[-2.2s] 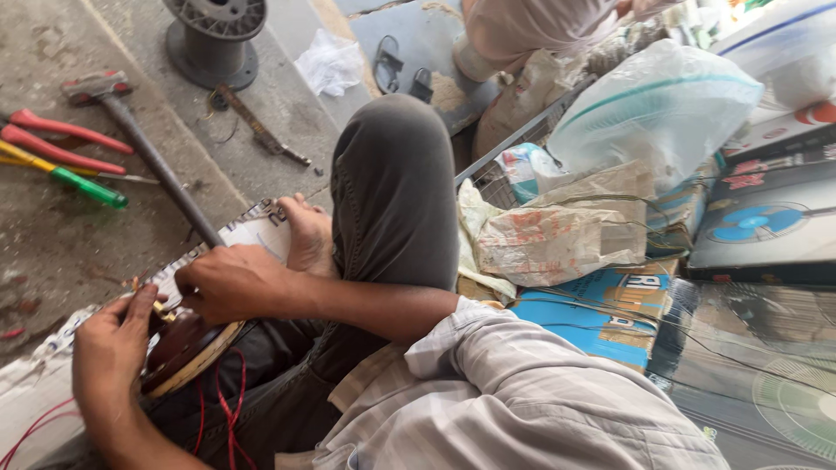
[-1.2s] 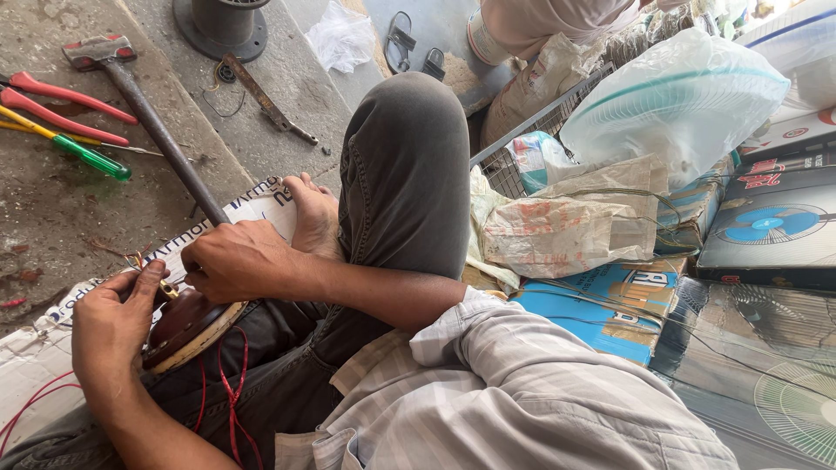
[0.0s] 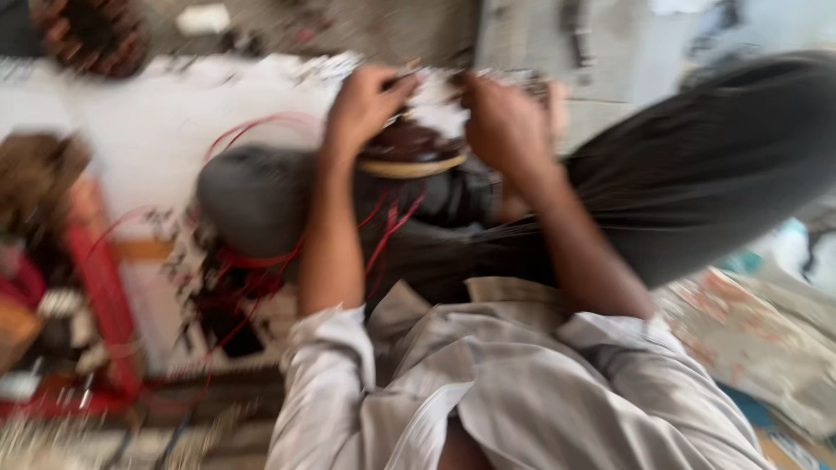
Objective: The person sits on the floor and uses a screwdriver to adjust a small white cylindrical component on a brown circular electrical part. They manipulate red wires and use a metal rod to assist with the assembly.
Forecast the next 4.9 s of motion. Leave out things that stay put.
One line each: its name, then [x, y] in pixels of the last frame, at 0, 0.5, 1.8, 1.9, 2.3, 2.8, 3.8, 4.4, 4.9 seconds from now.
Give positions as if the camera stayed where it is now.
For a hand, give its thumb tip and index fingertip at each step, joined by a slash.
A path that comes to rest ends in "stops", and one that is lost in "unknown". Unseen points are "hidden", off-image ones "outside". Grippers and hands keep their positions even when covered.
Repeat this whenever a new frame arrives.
small yellow-handled screwdriver: hidden [427, 42] [444, 43] [444, 44] [443, 46] [453, 46] [450, 50] [441, 52] [439, 51]
left hand: [418, 81]/[400, 95] [422, 85]/[415, 98] [428, 85]/[414, 102] [429, 86]/[415, 102] [430, 87]/[412, 101] [430, 87]/[418, 99] [428, 87]/[414, 101] [429, 85]/[406, 66] [427, 86]/[398, 33]
right hand: [482, 111]/[464, 84] [407, 63]/[416, 74] [402, 60]/[414, 57] [401, 60]/[416, 58] [405, 61]/[418, 49] [415, 62]/[412, 52] [413, 61]/[425, 54] [419, 65]/[408, 57] [418, 67]/[409, 50]

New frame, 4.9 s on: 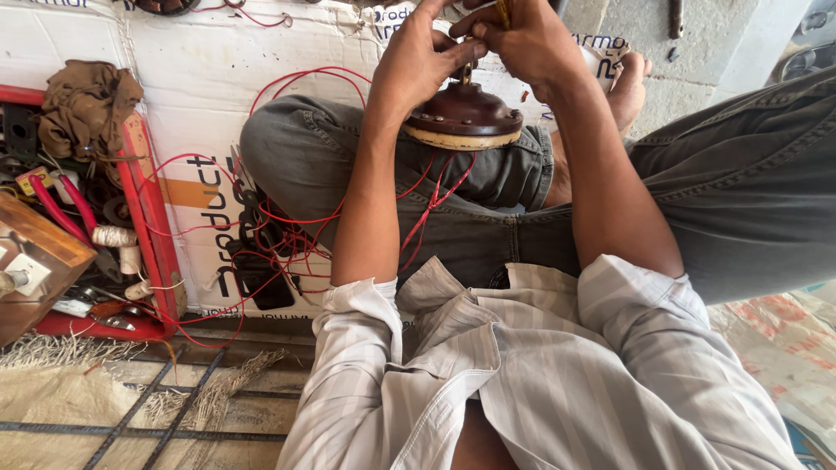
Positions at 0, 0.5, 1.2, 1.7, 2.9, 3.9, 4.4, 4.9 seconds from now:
small yellow-handled screwdriver: [503, 13] [505, 14] [515, 99] [502, 88] [482, 78] [514, 100] [523, 40] hidden
left hand: [484, 52]/outside [483, 44]/[476, 26] [479, 44]/[471, 42] [482, 45]/[469, 41] [486, 48]/[476, 39] [486, 49]/[479, 41] [486, 48]/[470, 43] [488, 59]/[476, 56]
right hand: [477, 29]/[470, 9] [477, 37]/[483, 7] [506, 100]/[509, 77] [492, 88]/[494, 77] [501, 87]/[489, 80] [510, 107]/[500, 90] [523, 56]/[524, 37] [490, 37]/[493, 44]

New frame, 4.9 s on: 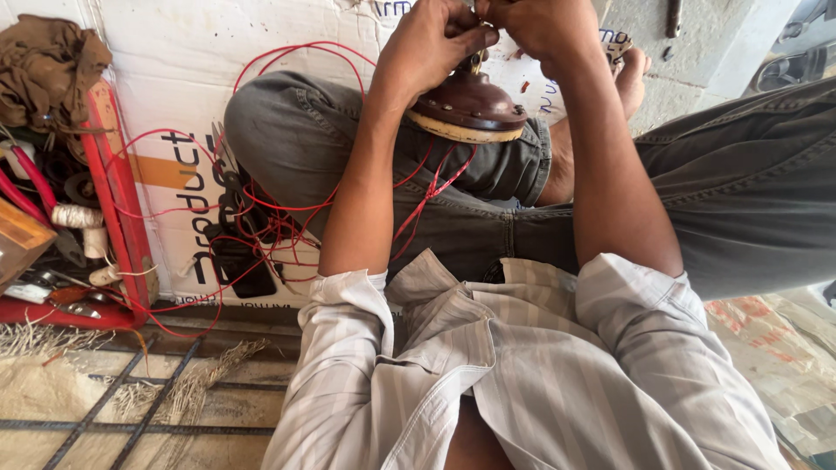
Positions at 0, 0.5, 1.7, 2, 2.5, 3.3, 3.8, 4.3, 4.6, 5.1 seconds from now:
small yellow-handled screwdriver: hidden hidden [509, 78] [521, 73] [514, 68] [494, 54] [517, 64] stops
left hand: [495, 35]/[482, 31] [493, 29]/[472, 1] [496, 22]/[477, 13] [495, 23]/[475, 12] [496, 23]/[477, 13] [494, 25]/[481, 18] [497, 29]/[488, 23] [498, 25]/[488, 18] [503, 29]/[482, 20] [503, 29]/[478, 33]
right hand: [495, 12]/[497, 20] [498, 2]/[499, 14] [512, 84]/[511, 67] [512, 75]/[513, 59] [504, 71]/[504, 58] [516, 65]/[503, 52] [508, 77]/[500, 59] [509, 66]/[517, 58] [506, 68]/[513, 62] [505, 66]/[505, 62]

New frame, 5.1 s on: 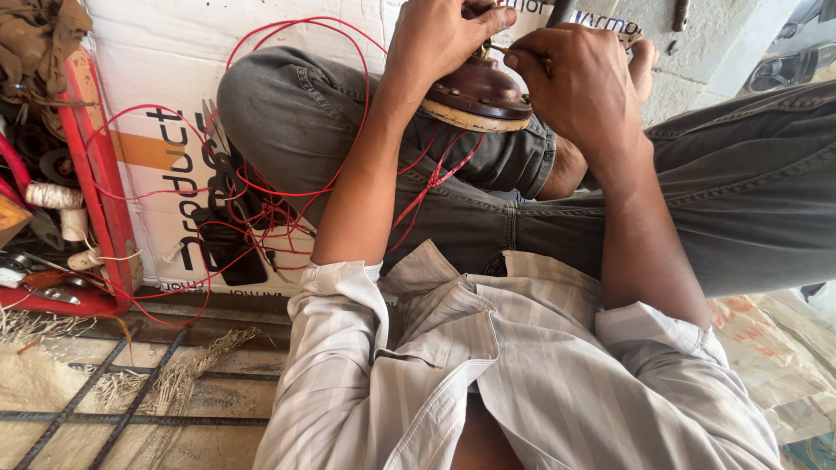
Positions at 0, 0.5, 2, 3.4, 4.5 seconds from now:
left hand: [513, 16]/[487, 19] [514, 17]/[490, 9] [513, 16]/[500, 8] stops

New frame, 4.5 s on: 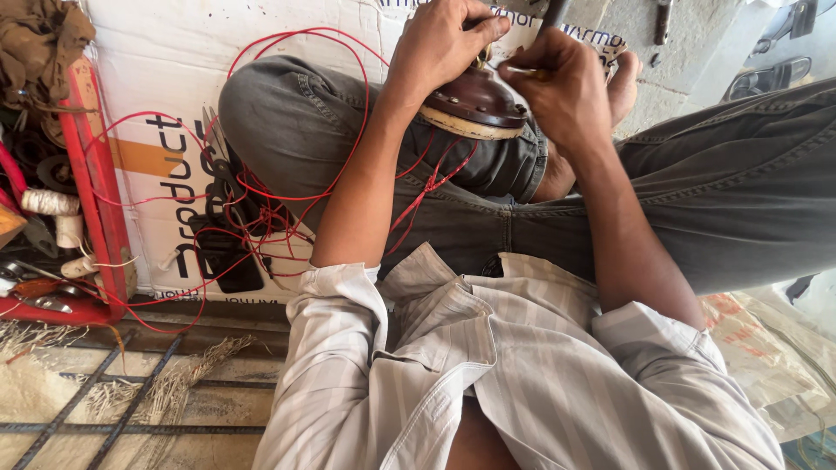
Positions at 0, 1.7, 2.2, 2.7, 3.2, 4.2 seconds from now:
right hand: [499, 71]/[516, 66] [513, 78]/[514, 63] [520, 81]/[519, 68] [520, 85]/[519, 70] [528, 67]/[517, 56] [512, 83]/[515, 73]

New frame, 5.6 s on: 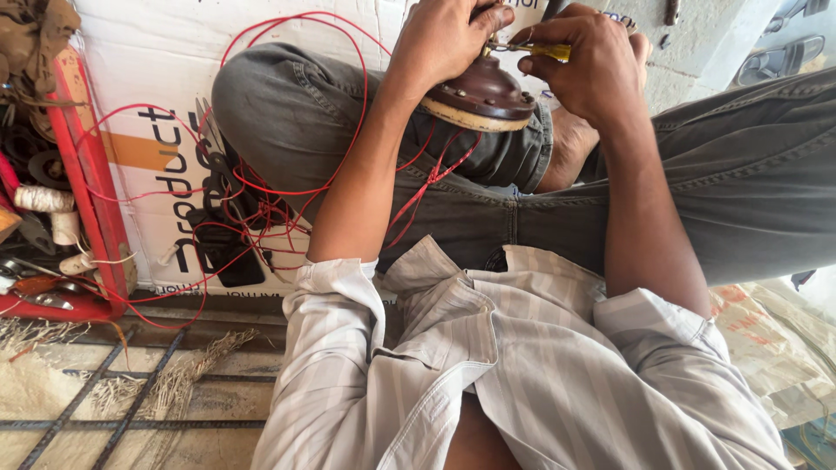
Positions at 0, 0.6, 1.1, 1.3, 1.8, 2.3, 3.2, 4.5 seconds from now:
small yellow-handled screwdriver: [543, 51] [537, 50] [526, 80] [546, 75] [536, 62] [522, 56] [531, 54] hidden
right hand: [519, 68]/[527, 41] [508, 53]/[512, 36] [499, 80]/[503, 73] [522, 74]/[526, 64] [530, 72]/[533, 52] [525, 55]/[530, 61] [528, 63]/[523, 44] [520, 49]/[519, 31]

